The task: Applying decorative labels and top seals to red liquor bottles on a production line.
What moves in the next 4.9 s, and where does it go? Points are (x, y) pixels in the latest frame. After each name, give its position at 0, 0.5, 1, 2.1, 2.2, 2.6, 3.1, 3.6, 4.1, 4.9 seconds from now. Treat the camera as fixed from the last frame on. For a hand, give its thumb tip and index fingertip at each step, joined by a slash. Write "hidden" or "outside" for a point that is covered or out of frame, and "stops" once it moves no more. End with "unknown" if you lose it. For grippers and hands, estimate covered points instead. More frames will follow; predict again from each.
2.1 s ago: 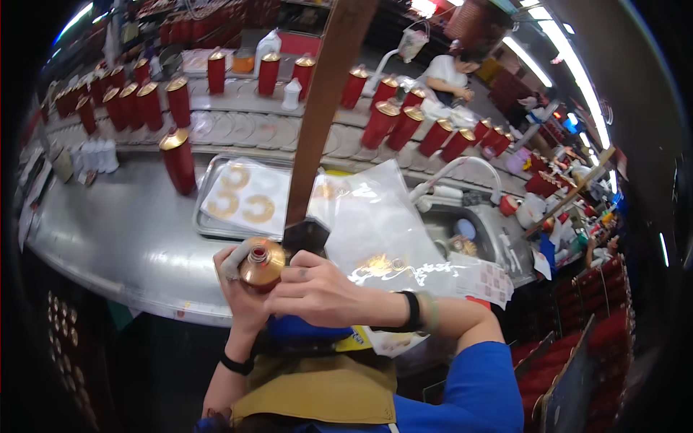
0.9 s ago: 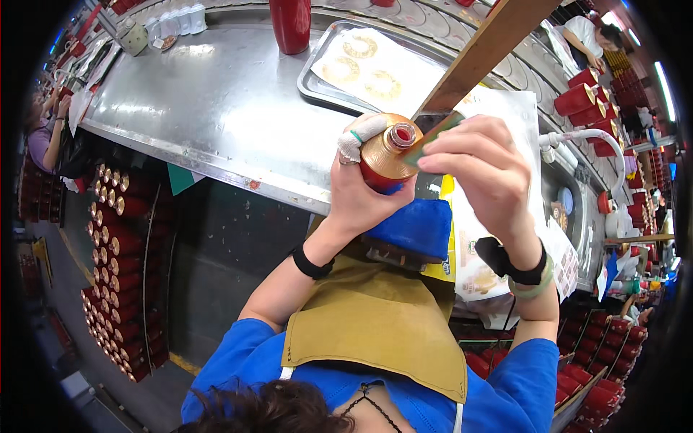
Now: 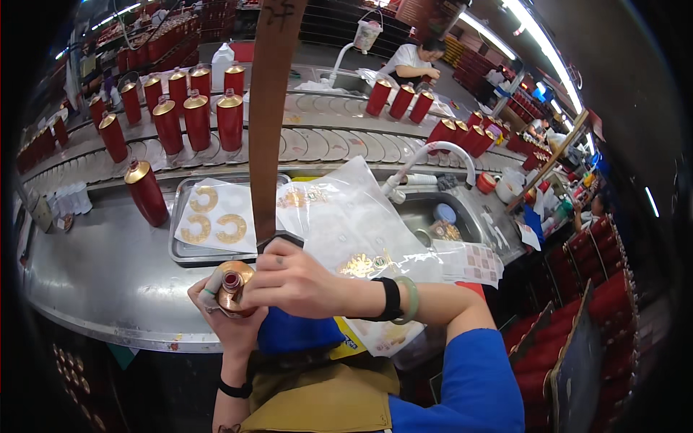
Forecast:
red liquor bottle with gold shoulder: (235, 290) (233, 288) (242, 290) (242, 288) (242, 290) (244, 295) (244, 294) (242, 294) (242, 290) (295, 303)
dark green scraper card: hidden hidden hidden (278, 295) (278, 276) (263, 259) (260, 247) (233, 234) (264, 250) hidden
left hand: (264, 298)/(215, 275) (265, 298)/(217, 274) (266, 300)/(227, 271) (273, 295)/(222, 271) (275, 297)/(223, 272) (272, 301)/(220, 274) (273, 301)/(223, 276) (261, 318)/(210, 261) (267, 311)/(227, 270) (293, 268)/(296, 269)
right hand: (267, 304)/(257, 306) (264, 308)/(258, 305) (276, 326)/(266, 330) (276, 301)/(270, 291) (271, 274)/(269, 263) (250, 259)/(252, 250) (250, 243)/(252, 233) (229, 233)/(231, 223) (261, 250)/(264, 240) (301, 272)/(301, 255)

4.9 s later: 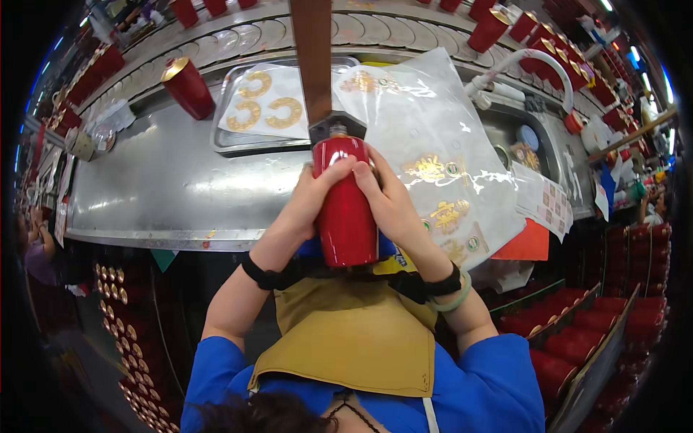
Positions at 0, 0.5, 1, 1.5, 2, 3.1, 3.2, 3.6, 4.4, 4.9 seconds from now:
red liquor bottle with gold shoulder: (345, 202) (337, 196) stops
dark green scraper card: hidden hidden hidden hidden (452, 157) (383, 163) (381, 160) (379, 157) (387, 183) (386, 183)
large gold calligraphy decal with green emblem: hidden hidden (475, 137) (449, 137) (388, 169) (346, 196) stops
left hand: (348, 159)/(353, 161) (328, 169)/(314, 147) (332, 200)/(307, 163) (356, 252)/(318, 168) (378, 221)/(353, 156) (355, 226)/(316, 171) (356, 229)/(317, 173) (359, 234)/(314, 173) (354, 233)/(314, 174) (353, 230)/(315, 173)
right hand: (357, 165)/(361, 146) (453, 153)/(444, 143) (476, 127)/(483, 131) (462, 124)/(465, 123) (410, 149)/(413, 149) (344, 156)/(357, 140) (345, 152)/(359, 141) (344, 148)/(357, 141) (351, 182)/(366, 148) (350, 180)/(365, 148)

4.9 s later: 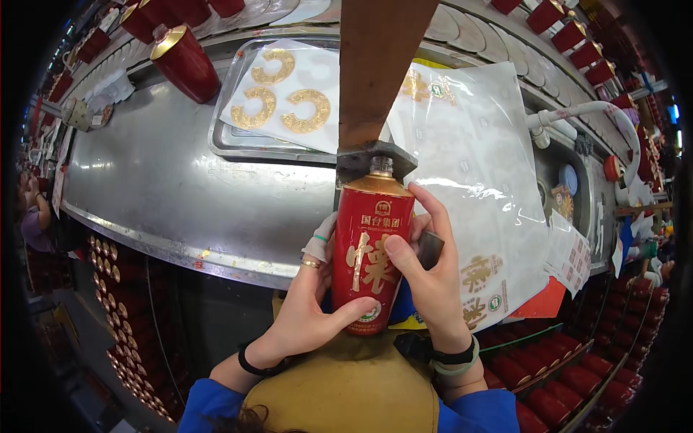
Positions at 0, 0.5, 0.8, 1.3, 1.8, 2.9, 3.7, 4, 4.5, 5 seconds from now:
dark green scraper card: (429, 250) (430, 249) (430, 247) (431, 243) (432, 233) (423, 256) (378, 347) (378, 346) (418, 321) (431, 233)
large gold calligraphy decal with green emblem: (370, 260) (373, 260) (373, 258) (374, 252) (373, 245) stops
right hand: (384, 240)/(409, 190) (386, 240)/(411, 189) (387, 236)/(411, 187) (387, 230)/(409, 184) (382, 233)/(407, 178) (423, 235)/(431, 191) (378, 332)/(381, 318) (378, 332)/(381, 318) (426, 307)/(422, 298) (383, 234)/(410, 191)

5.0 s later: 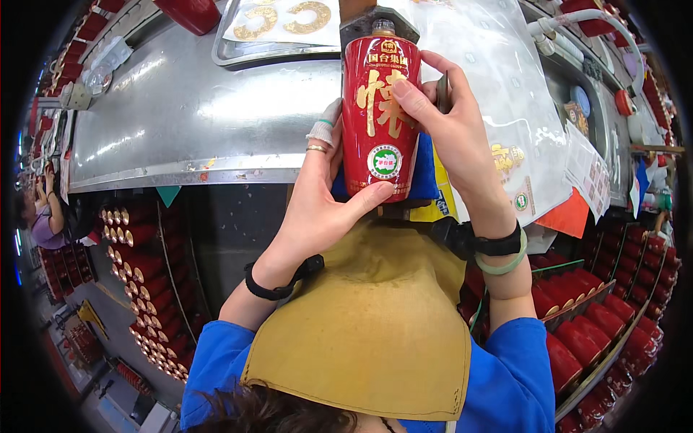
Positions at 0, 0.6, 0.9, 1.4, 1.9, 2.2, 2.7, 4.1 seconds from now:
dark green scraper card: (443, 94) (439, 91) (362, 76) (436, 74) (439, 159) (449, 158) (416, 182) (384, 195)
large gold calligraphy decal with green emblem: (384, 106) (386, 106) (386, 114) (384, 108) (384, 104) (382, 103) (399, 104) (376, 113)
left hand: (392, 187)/(341, 103) (392, 186)/(340, 103) (392, 189)/(342, 103) (338, 109)/(333, 78) (369, 139)/(347, 86) (362, 154)/(340, 98) (365, 186)/(348, 122) (347, 195)/(329, 125)
right hand: (392, 85)/(416, 63) (432, 70)/(441, 40) (393, 72)/(364, 58) (444, 68)/(446, 46) (441, 153)/(450, 133) (455, 156)/(464, 135) (415, 176)/(426, 152) (407, 167)/(386, 166)

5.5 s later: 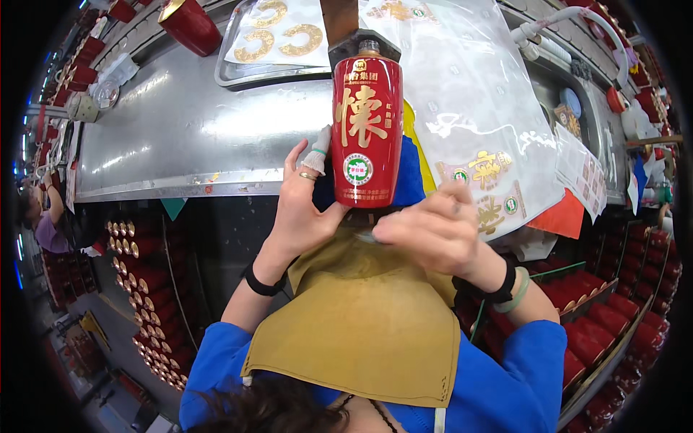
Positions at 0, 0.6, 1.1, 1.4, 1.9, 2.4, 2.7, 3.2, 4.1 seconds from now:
red liquor bottle with gold shoulder: (367, 130) (368, 129) (367, 129) (364, 129) (366, 130) (358, 129) (362, 129) (359, 132) (353, 134)
dark green scraper card: hidden (396, 194) hidden hidden hidden hidden (457, 63) hidden hidden
large gold calligraphy decal with green emblem: (361, 119) (389, 119) (390, 121) (376, 120) (362, 124) (358, 115) hidden hidden hidden
left hand: (350, 198)/(338, 139) (355, 198)/(335, 142) (365, 198)/(326, 136) (355, 196)/(315, 141) (347, 204)/(328, 146) (356, 193)/(315, 130) (354, 195)/(337, 129) (358, 194)/(357, 150) (362, 195)/(322, 125)
right hand: (406, 226)/(386, 217) (406, 226)/(387, 211) (383, 231)/(370, 213) (389, 66)/(383, 56) (365, 185)/(342, 183) (376, 154)/(361, 141) (465, 68)/(468, 61) (574, 176)/(573, 171) (561, 141)/(552, 124)

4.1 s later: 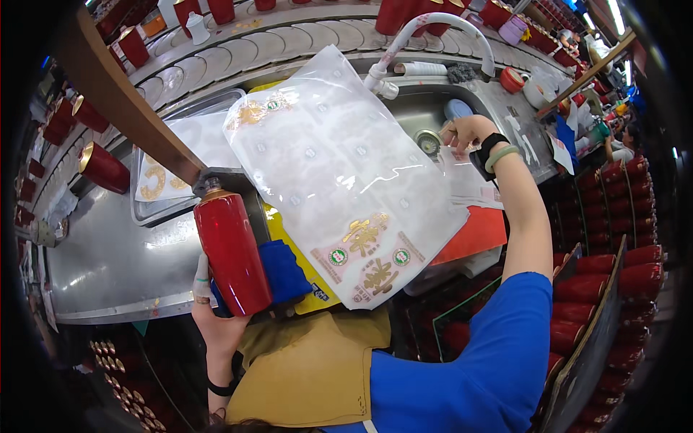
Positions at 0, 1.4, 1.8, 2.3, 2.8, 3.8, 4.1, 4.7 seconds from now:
dark green scraper card: hidden (254, 218) (266, 203) (266, 208) (272, 212) (270, 275) (269, 306) (268, 305)
left hand: (257, 297)/(206, 254) (239, 274)/(204, 228) (243, 265)/(213, 223) (241, 265)/(214, 224) (239, 268)/(213, 224) (229, 261)/(214, 223) stops
right hand: (458, 156)/(445, 144) (229, 230)/(225, 214) (228, 212)/(246, 199) (230, 217)/(246, 201) (236, 218)/(252, 205) (268, 264)/(258, 246) (267, 294)/(258, 276) (266, 294)/(258, 280)

